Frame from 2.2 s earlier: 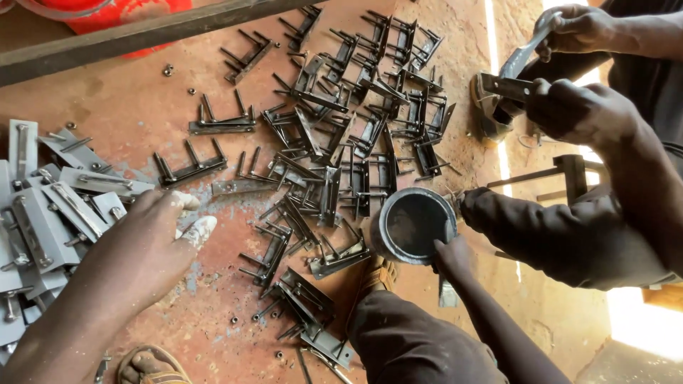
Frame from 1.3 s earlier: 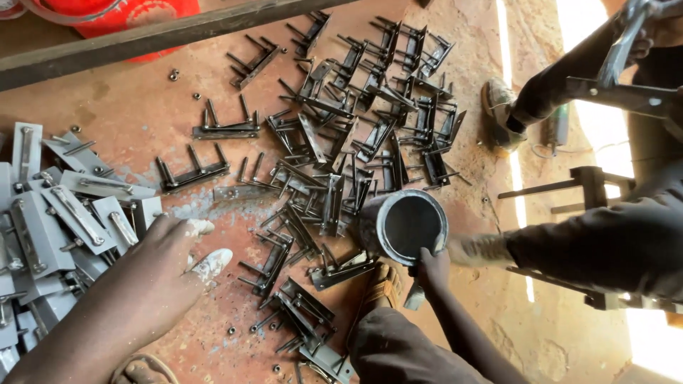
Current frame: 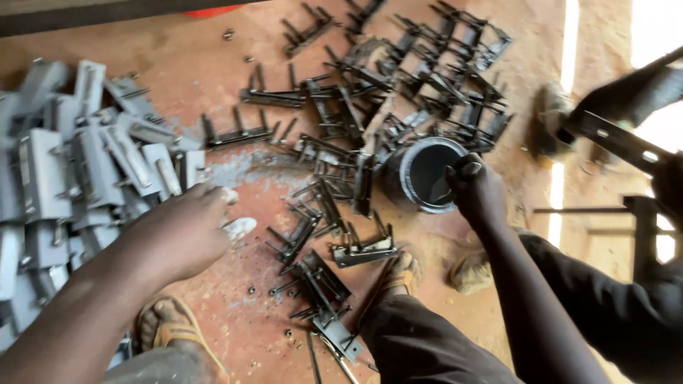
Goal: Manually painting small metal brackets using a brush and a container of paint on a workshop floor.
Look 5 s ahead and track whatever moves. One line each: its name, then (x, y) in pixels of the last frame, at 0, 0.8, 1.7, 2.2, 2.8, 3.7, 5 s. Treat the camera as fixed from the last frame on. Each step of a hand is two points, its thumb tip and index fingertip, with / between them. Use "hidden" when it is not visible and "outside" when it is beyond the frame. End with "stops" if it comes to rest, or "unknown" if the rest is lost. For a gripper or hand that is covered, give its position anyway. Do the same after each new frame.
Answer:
gray paintbrush: (450, 181) (438, 165) (449, 170) (467, 172) (473, 177) (458, 92) (318, 73)
metal angle bracket with holes: (300, 237) (295, 224) (249, 218) (229, 183) (238, 194) (269, 159) (133, 114)
dark metal bar with prongs: (285, 239) (276, 230) (217, 252) stops
left hand: (206, 234)/(219, 221) (282, 255)/(281, 253) (228, 233)/(230, 233) (187, 201)/(190, 186) (187, 176)/(193, 186) (200, 167)/(213, 169) (43, 107)/(83, 114)
right hand: (455, 167)/(455, 171) (434, 177)/(430, 163) (442, 171)/(441, 169) (485, 168)/(480, 176) (499, 178)/(482, 181) (523, 69)/(476, 101) (328, 28)/(336, 48)

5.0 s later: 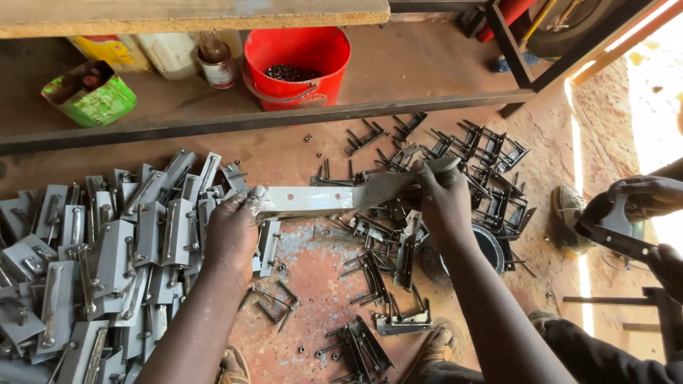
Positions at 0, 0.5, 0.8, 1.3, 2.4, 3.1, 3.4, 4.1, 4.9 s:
gray paintbrush: (403, 181) (379, 183) (405, 171) (377, 174) (341, 188) (336, 190) (377, 169) (370, 169) (388, 165)
metal angle bracket with holes: (306, 199) (310, 202) (310, 198) (313, 199) (311, 188) (308, 189) (307, 199) (290, 199) (293, 198)
left hand: (259, 193)/(269, 196) (269, 194)/(279, 198) (262, 189)/(271, 195) (268, 191)/(278, 196) (262, 197)/(268, 205) (261, 200)/(268, 205) (265, 206)/(268, 207) (246, 208)/(249, 213) (248, 206)/(248, 213)
right hand: (414, 161)/(413, 168) (392, 166)/(389, 172) (421, 148)/(416, 157) (403, 153)/(395, 163) (373, 175)/(363, 177) (366, 179)/(362, 191) (394, 160)/(392, 166) (389, 166)/(381, 168) (421, 152)/(411, 147)

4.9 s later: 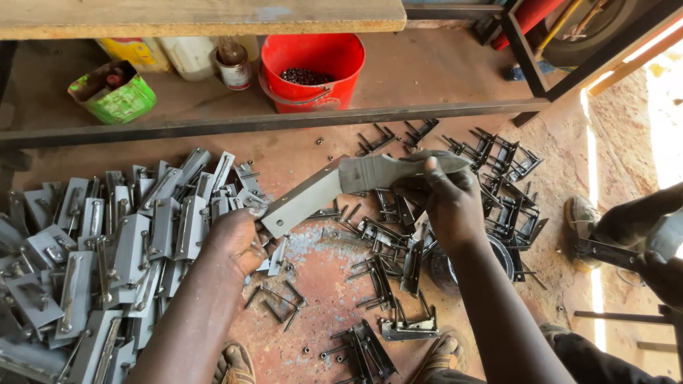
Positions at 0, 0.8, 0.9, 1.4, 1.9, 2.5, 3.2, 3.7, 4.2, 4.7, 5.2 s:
gray paintbrush: (399, 170) (407, 170) (384, 176) (407, 179) (428, 184) (383, 241) (387, 232) (394, 225) (390, 195) (407, 178) (376, 193)
metal angle bracket with holes: (304, 199) (312, 197) (309, 201) (329, 204) (322, 203) (316, 199) (317, 183) (328, 189) (320, 193) (323, 191) (315, 193)
left hand: (260, 205)/(260, 212) (265, 205)/(268, 209) (269, 204)/(271, 207) (291, 202)/(299, 206) (271, 197)/(278, 198) (274, 199)/(276, 198) (271, 197)/(273, 194) (295, 215)/(294, 212) (280, 207)/(290, 210) (284, 206)/(292, 211) (274, 214)/(281, 214)
right hand: (433, 158)/(423, 153) (428, 164)/(419, 159) (408, 167)/(400, 163) (427, 163)/(419, 171) (447, 162)/(442, 172) (367, 209)/(363, 194) (371, 208)/(369, 184) (378, 198)/(378, 176) (422, 165)/(407, 184) (411, 178)/(412, 177) (391, 181)/(390, 183)

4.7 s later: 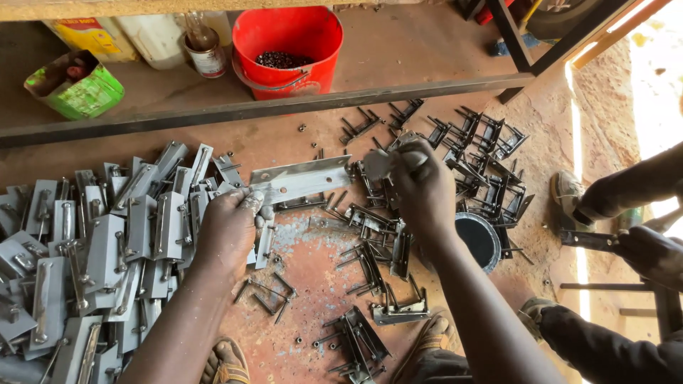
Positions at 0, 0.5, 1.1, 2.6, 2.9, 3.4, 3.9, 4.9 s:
gray paintbrush: (388, 161) (357, 178) (305, 188) (364, 159) (324, 172) (384, 215) (390, 219) (374, 157)
metal angle bracket with holes: (301, 179) (294, 182) (293, 199) (294, 177) (282, 182) (303, 167) (317, 174) (300, 181)
left hand: (260, 197)/(270, 202) (252, 206)/(260, 206) (266, 202)/(279, 220) (256, 183)/(263, 200) (250, 183)/(258, 200) (260, 184)/(267, 205) (275, 188)/(287, 204) (262, 194)/(276, 211)
right hand: (392, 161)/(393, 160) (372, 165)/(371, 167) (309, 203)/(306, 190) (371, 156)/(369, 154) (333, 179)/(329, 169) (368, 164)/(365, 181) (365, 177)/(370, 181) (390, 146)/(383, 157)

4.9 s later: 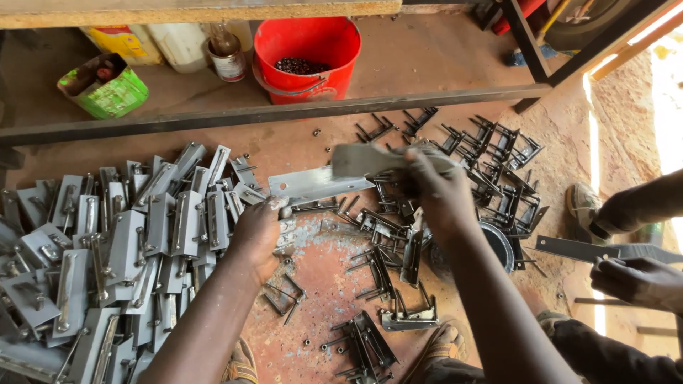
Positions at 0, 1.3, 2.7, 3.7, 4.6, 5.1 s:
gray paintbrush: (391, 162) (391, 178) (471, 178) (477, 243) (506, 214) (358, 155)
metal angle bracket with holes: (316, 183) (320, 197) (320, 176) (318, 211) (324, 191) (316, 172)
left hand: (279, 195)/(292, 212) (281, 204)/(292, 216) (290, 200)/(289, 210) (297, 212)/(282, 238) (294, 204)/(295, 202) (284, 182)/(301, 193)
right hand: (408, 151)/(399, 162) (386, 175)/(383, 173) (473, 178)/(472, 174) (470, 244)/(473, 242) (531, 220)/(526, 219) (389, 164)/(383, 148)

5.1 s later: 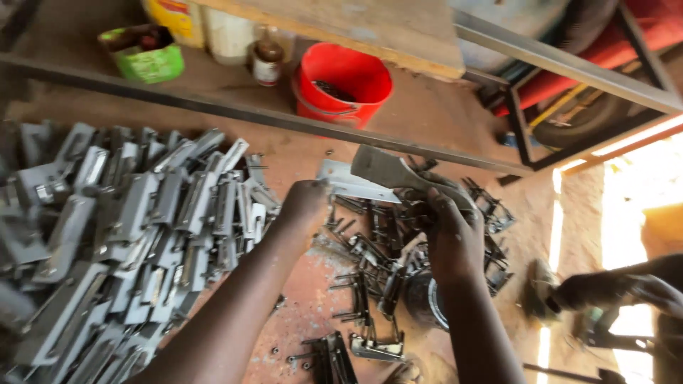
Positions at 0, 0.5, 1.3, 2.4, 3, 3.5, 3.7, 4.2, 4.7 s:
gray paintbrush: (406, 177) (403, 183) (400, 182) (417, 181) (415, 203) (441, 208) (435, 199) (427, 177) (440, 199)
metal angle bracket with holes: (354, 183) (365, 198) (364, 196) (356, 195) (364, 197) (360, 187) (359, 189) (359, 204) (363, 191)
left hand: (327, 183)/(333, 198) (337, 191)/(339, 208) (335, 188)/(336, 206) (323, 185)/(322, 204) (336, 188)/(332, 211) (323, 177)/(320, 199) (322, 178)/(321, 201) (330, 196)/(331, 215) (331, 197)/(329, 207)
right hand: (432, 191)/(425, 178) (419, 196)/(409, 189) (413, 191)/(405, 185) (446, 183)/(433, 182) (435, 190)/(428, 197) (455, 197)/(446, 204) (458, 189)/(447, 197) (455, 182)/(441, 181) (455, 198)/(449, 197)

